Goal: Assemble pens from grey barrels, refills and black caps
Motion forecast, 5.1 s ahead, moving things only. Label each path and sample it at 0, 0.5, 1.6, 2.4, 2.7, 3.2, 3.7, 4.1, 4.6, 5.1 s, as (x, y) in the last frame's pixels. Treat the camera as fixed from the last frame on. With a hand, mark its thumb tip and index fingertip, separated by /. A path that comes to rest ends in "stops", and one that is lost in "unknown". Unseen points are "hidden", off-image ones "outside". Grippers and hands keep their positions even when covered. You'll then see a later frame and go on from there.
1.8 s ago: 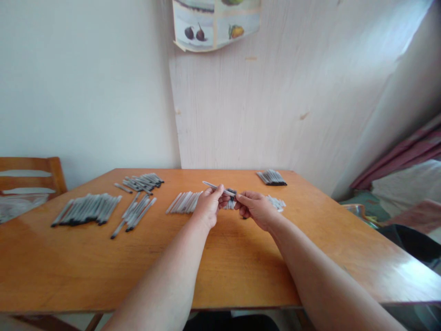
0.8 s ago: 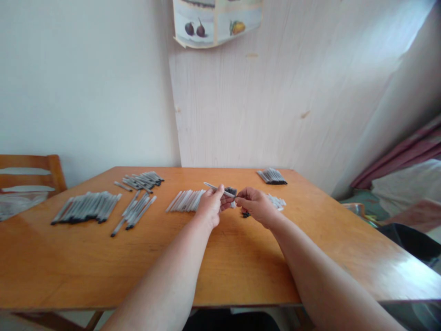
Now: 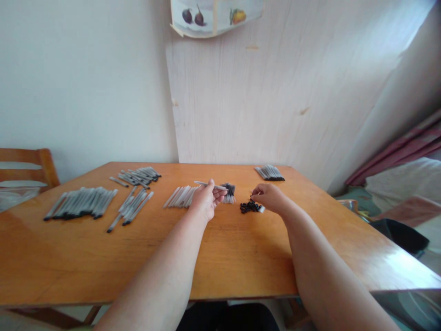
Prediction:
grey pen barrel: (210, 186) (211, 185) (193, 180) (194, 182) (194, 178) (187, 183) (185, 191) hidden hidden hidden
black ink refill: hidden hidden (226, 184) (234, 194) (234, 193) (235, 193) (235, 193) hidden hidden hidden
left hand: (213, 178)/(218, 185) (214, 178)/(218, 186) (197, 174)/(201, 179) (202, 178)/(201, 185) (201, 177)/(199, 181) (190, 186)/(190, 185) (189, 191)/(184, 192) (186, 194)/(183, 193) (187, 193)/(186, 190) (163, 198)/(160, 197)
right hand: (253, 198)/(253, 197) (255, 204)/(255, 204) (246, 191)/(245, 194) (239, 198)/(241, 200) (234, 200)/(238, 202) (236, 197)/(239, 200) (239, 195)/(240, 198) stops

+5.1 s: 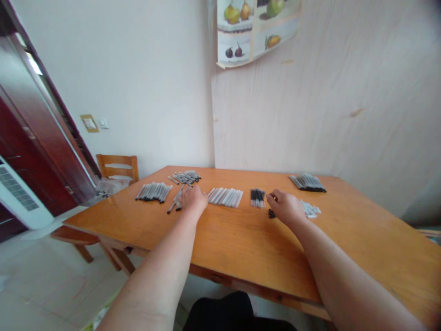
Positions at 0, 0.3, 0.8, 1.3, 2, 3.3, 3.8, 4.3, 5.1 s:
grey pen barrel: hidden hidden hidden (213, 184) (266, 189) (248, 181) (246, 182) stops
clear pen cap: hidden hidden hidden (222, 178) (280, 186) (309, 186) (307, 200) (308, 201) hidden
left hand: (203, 194)/(200, 193) (186, 198)/(184, 198) (187, 202)/(187, 201) (208, 191)/(207, 190) (259, 194)/(261, 192) (247, 185)/(250, 190) (244, 185)/(247, 189) unknown
right hand: (269, 196)/(272, 201) (269, 197)/(271, 202) (269, 196)/(272, 201) (270, 192)/(270, 199) (280, 182)/(282, 188) (306, 189)/(306, 189) (305, 199)/(307, 201) (308, 198)/(309, 201) (256, 197)/(256, 207)

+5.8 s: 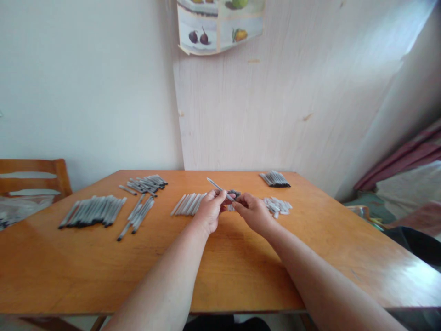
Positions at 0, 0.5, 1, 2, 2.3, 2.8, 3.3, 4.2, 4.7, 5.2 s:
grey pen barrel: (220, 189) (221, 190) (220, 190) (219, 192) (219, 194) (218, 194) (211, 194) (211, 193) (218, 194) (189, 186)
black pen tip: (234, 203) (235, 203) (235, 201) (234, 203) (235, 204) (235, 204) (255, 191) (264, 206) hidden hidden
black ink refill: hidden hidden hidden hidden hidden hidden hidden hidden (234, 203) (224, 197)
left hand: (228, 191)/(226, 194) (229, 191)/(226, 194) (227, 192)/(225, 195) (228, 192)/(225, 196) (228, 192)/(226, 197) (227, 192)/(224, 196) (218, 190)/(218, 194) (217, 190)/(217, 195) (225, 192)/(224, 196) (197, 182)/(197, 187)
right hand: (235, 203)/(237, 207) (235, 204)/(238, 208) (235, 202)/(237, 209) (236, 206)/(238, 207) (237, 207)/(238, 206) (238, 206)/(239, 209) (256, 195)/(257, 198) (265, 208)/(268, 211) (237, 205)/(239, 211) (243, 207)/(242, 210)

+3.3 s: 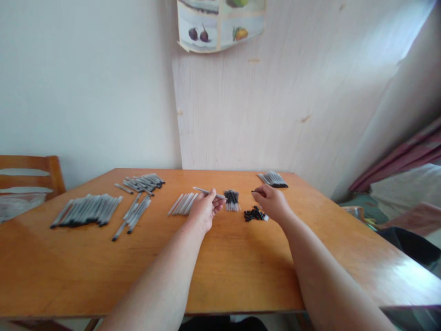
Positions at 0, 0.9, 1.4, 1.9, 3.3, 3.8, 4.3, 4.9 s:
grey pen barrel: (209, 193) (209, 192) (216, 194) (187, 185) (186, 191) hidden hidden hidden
black pen tip: (253, 191) (262, 206) hidden hidden hidden hidden hidden hidden
black ink refill: hidden hidden (233, 202) (222, 197) (238, 200) (238, 200) (238, 200) hidden
left hand: (217, 190)/(216, 194) (215, 190)/(216, 194) (224, 192)/(222, 196) (195, 182)/(195, 186) (190, 196)/(187, 196) (191, 206)/(192, 205) (191, 201)/(190, 200) (176, 201)/(173, 202)
right hand: (254, 195)/(255, 198) (262, 208)/(265, 211) (235, 204)/(237, 210) (241, 207)/(240, 210) (242, 204)/(244, 207) (243, 202)/(244, 206) (244, 200)/(246, 205) (248, 195)/(251, 203)

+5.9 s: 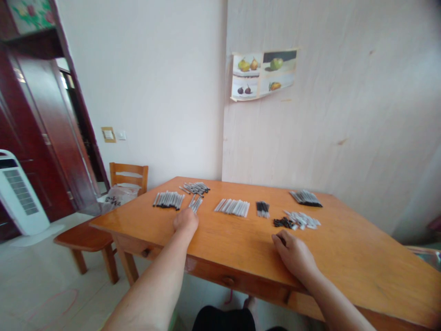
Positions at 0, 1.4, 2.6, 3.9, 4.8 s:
grey pen barrel: (196, 207) (270, 236) (254, 208) (251, 197) (259, 200)
clear pen cap: hidden (285, 233) (330, 206) (305, 216) hidden
left hand: (195, 214)/(193, 216) (264, 242)/(264, 240) (256, 210)/(256, 216) (253, 199)/(253, 201) (262, 200)/(261, 201)
right hand: (276, 238)/(279, 246) (286, 229)/(289, 237) (324, 204)/(329, 210) (301, 217)/(302, 217) (272, 212)/(272, 223)

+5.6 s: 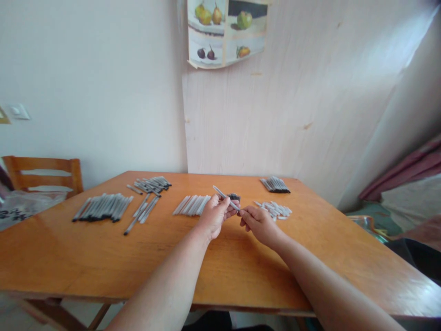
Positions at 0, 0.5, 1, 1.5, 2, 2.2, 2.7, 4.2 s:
grey pen barrel: (226, 198) (226, 199) (226, 199) (226, 200) (226, 201) (224, 200) (217, 198) (214, 194)
black pen tip: (240, 211) (241, 212) (241, 211) (241, 212) (241, 212) (242, 212) (260, 213) hidden
left hand: (230, 198)/(228, 200) (230, 198)/(228, 200) (230, 199)/(228, 201) (230, 199)/(228, 201) (229, 198)/(227, 201) (227, 198)/(224, 201) (220, 197)/(219, 199) (218, 193)/(215, 196)
right hand: (241, 213)/(241, 221) (240, 214)/(242, 216) (241, 213)/(242, 219) (240, 215)/(243, 217) (242, 216)/(245, 217) (243, 216)/(244, 216) (261, 213)/(261, 213) (246, 214)/(245, 218)

